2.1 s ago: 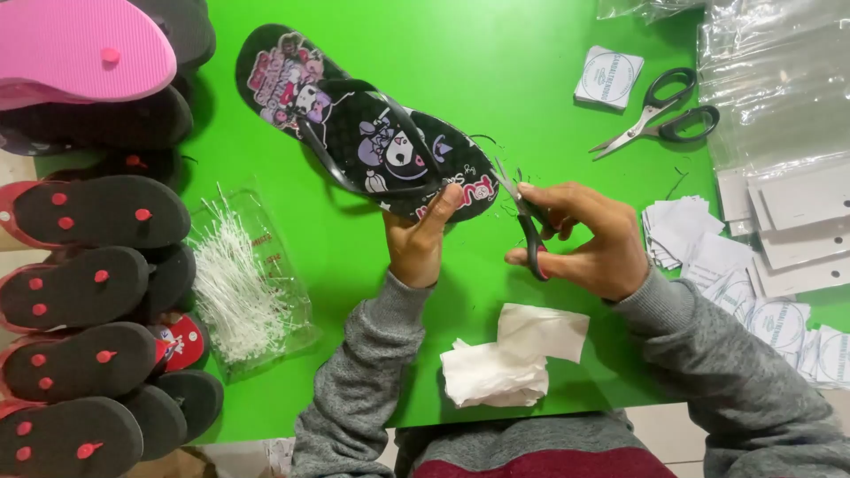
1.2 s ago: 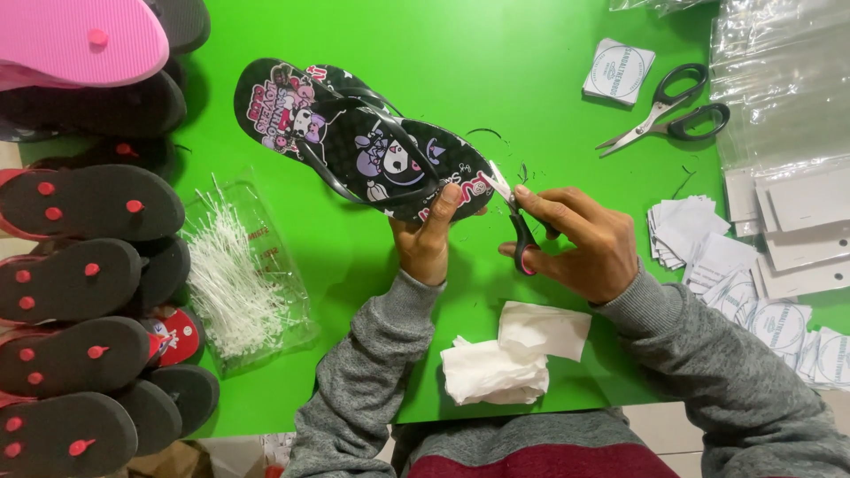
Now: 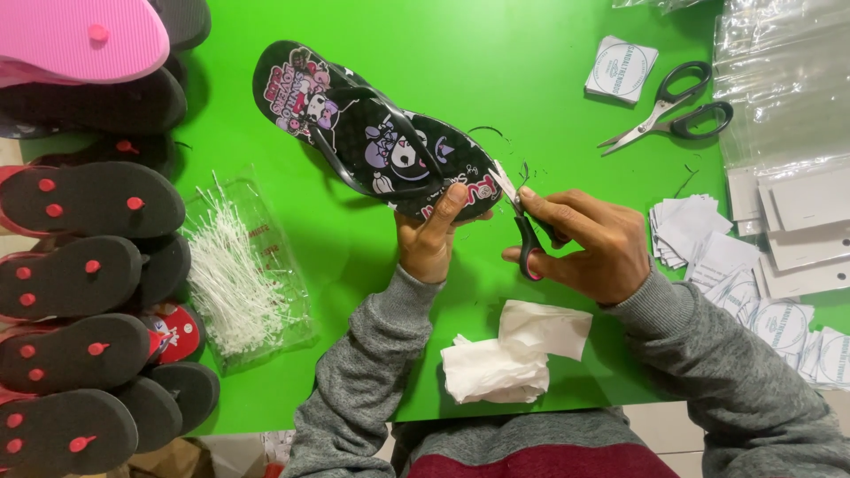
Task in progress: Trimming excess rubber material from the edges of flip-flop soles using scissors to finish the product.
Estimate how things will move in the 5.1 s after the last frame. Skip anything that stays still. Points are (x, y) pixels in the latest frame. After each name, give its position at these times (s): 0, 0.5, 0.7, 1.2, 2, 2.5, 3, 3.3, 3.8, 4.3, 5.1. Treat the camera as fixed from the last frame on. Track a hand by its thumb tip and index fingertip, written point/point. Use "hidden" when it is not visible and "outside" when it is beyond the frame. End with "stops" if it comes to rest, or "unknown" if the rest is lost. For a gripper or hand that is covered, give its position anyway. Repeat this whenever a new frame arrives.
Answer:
black cartoon-print flip-flop: (375, 134) (380, 130) (384, 128) (382, 119) (391, 118) (403, 118) (419, 120) (421, 123) (442, 128) (376, 130) (381, 144)
scissors with black and red handles: (522, 218) (525, 218) (527, 219) (528, 219) (529, 218) (532, 220) (535, 219) (537, 218) (540, 212) (523, 216) (508, 229)
left hand: (460, 188)/(440, 154) (462, 190)/(447, 154) (467, 194)/(445, 155) (467, 201)/(433, 152) (479, 224)/(461, 187) (433, 218)/(468, 186) (426, 208)/(472, 191) (435, 206)/(466, 183) (455, 198)/(464, 172) (460, 187)/(457, 162) (472, 188)/(470, 175)

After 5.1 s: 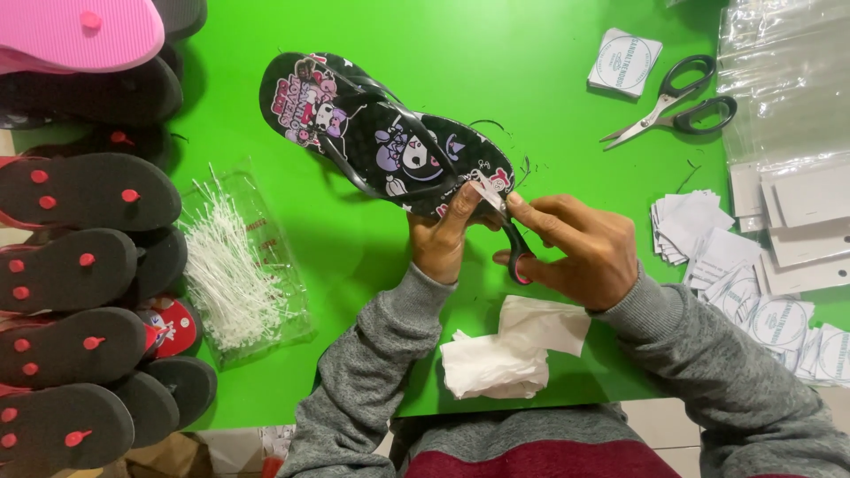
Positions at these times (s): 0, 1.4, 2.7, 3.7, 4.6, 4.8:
black cartoon-print flip-flop: (382, 138) (366, 154) (374, 134) (382, 125) (395, 117) (403, 117)
scissors with black and red handles: (510, 226) (521, 208) (524, 216) (528, 216) stops
left hand: (474, 183)/(472, 171) (462, 178)/(463, 170) (462, 183)/(463, 171) (463, 190)/(459, 165) (467, 202)/(470, 185) (473, 204)/(474, 186)
right hand: (517, 248)/(510, 200) (531, 230)/(519, 183) (528, 240)/(521, 191) (519, 242)/(522, 197) (530, 240)/(529, 196) (528, 244)/(529, 196)

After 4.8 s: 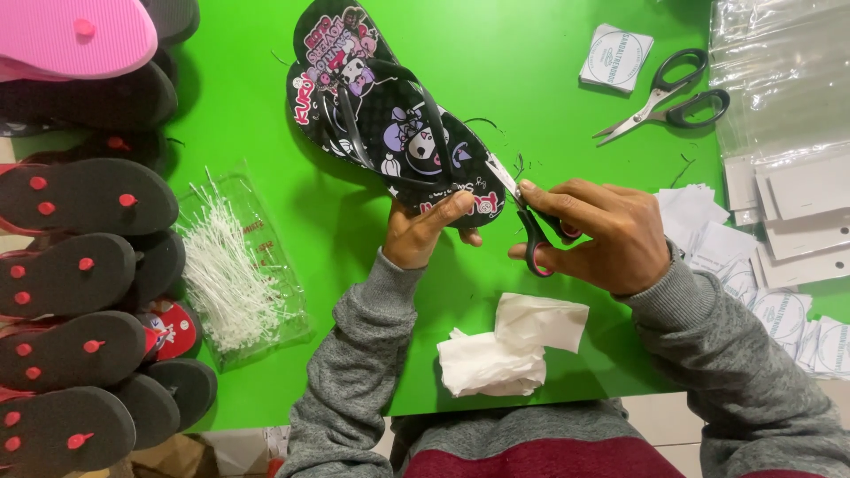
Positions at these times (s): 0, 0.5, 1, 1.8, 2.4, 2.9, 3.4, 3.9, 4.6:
black cartoon-print flip-flop: (394, 117) (406, 117) (413, 117) (431, 125) (437, 127) (443, 129) (448, 132) (450, 132) (366, 128)
left hand: (466, 202)/(468, 185) (465, 213)/(468, 199) (461, 217)/(464, 201) (458, 208)/(461, 189) (456, 204)/(457, 183) (455, 204)/(456, 178) (453, 202)/(454, 174) (453, 197)/(452, 167) (449, 175)/(448, 150)

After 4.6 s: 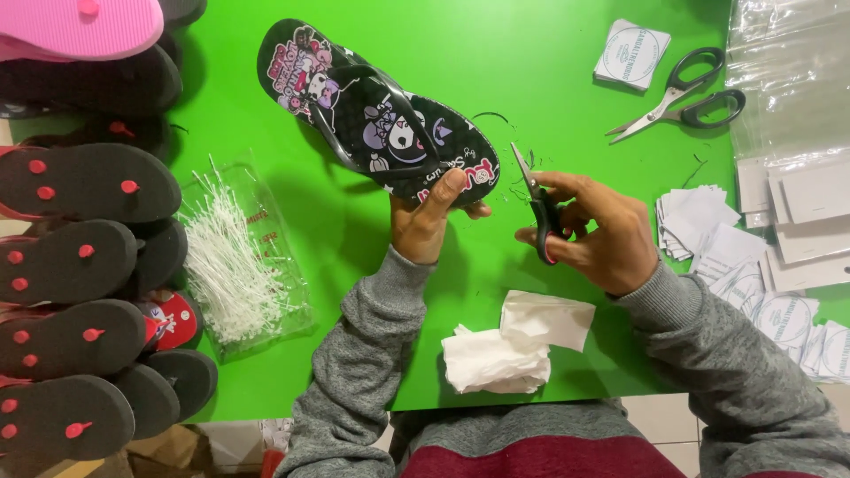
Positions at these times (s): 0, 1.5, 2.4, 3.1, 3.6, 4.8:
black cartoon-print flip-flop: (376, 119) (395, 134) (397, 133) (400, 128) (405, 124) (408, 127)
scissors with black and red handles: (538, 202) (548, 211) (548, 209) (549, 211) (548, 211) (568, 200)
left hand: (459, 170)/(459, 145) (496, 193)/(498, 201) (488, 192)/(491, 190) (483, 195)/(484, 182) (487, 190)/(490, 191) (482, 193)/(483, 175)
right hand: (528, 230)/(540, 175) (518, 237)/(542, 185) (522, 234)/(543, 183) (519, 241)/(544, 190) (521, 238)/(543, 190) (528, 211)/(544, 163)

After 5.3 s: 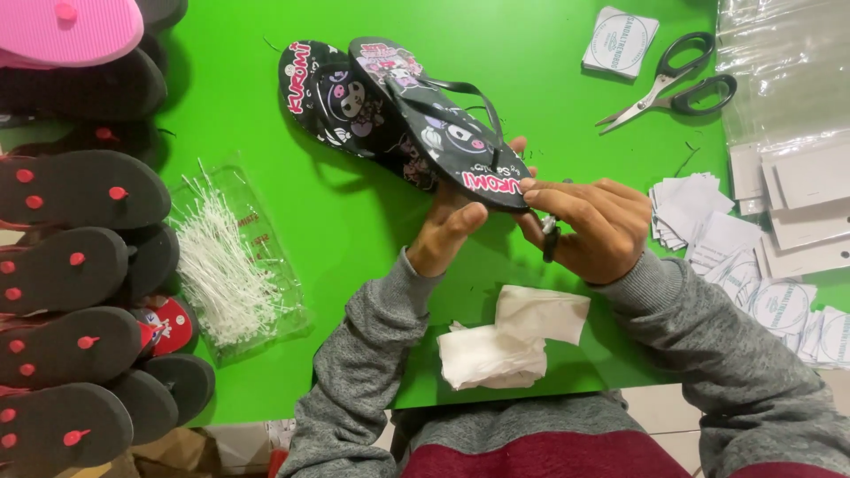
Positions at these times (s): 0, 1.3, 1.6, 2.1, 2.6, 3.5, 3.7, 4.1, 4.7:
black cartoon-print flip-flop: (438, 126) (409, 123) (410, 121) (410, 119) stops
scissors with black and red handles: (549, 231) (520, 229) stops
left hand: (484, 210)/(475, 129) (436, 210)/(436, 124) (432, 204)/(439, 118) (436, 200)/(453, 129) (447, 204)/(451, 133) (459, 198)/(459, 140) (464, 199)/(465, 141) (465, 204)/(463, 141) (432, 185)/(455, 132)
right hand: (525, 205)/(529, 196) (505, 222)/(498, 187) (506, 221)/(498, 188) (505, 217)/(501, 190) (508, 220)/(503, 188) (503, 224)/(501, 191) (496, 233)/(500, 191) (495, 234)/(501, 190) (506, 221)/(504, 188)

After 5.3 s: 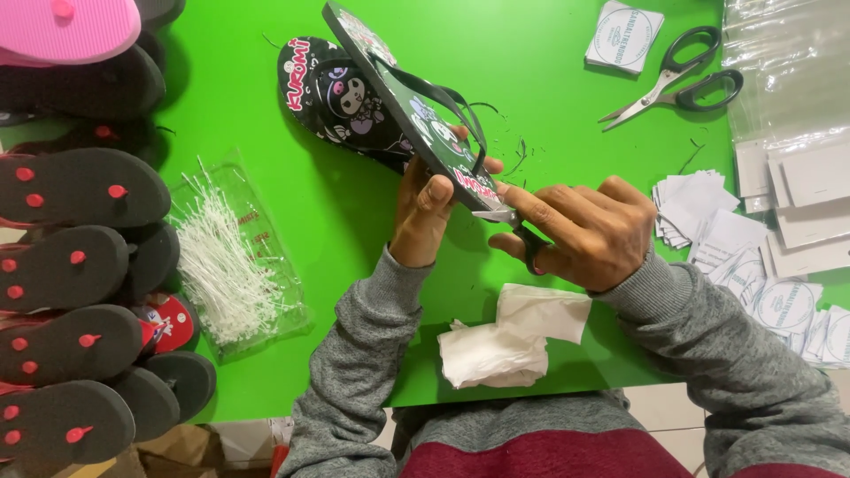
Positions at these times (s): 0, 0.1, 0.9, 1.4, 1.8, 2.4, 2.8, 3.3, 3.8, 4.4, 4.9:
left hand: (435, 187)/(454, 126) (436, 190)/(449, 124) (444, 195)/(451, 127) (452, 193)/(456, 126) (448, 194)/(453, 127) (436, 190)/(443, 126) (441, 192)/(451, 129) (453, 193)/(456, 133) (441, 186)/(456, 125) (451, 190)/(463, 131) (462, 191)/(468, 131)

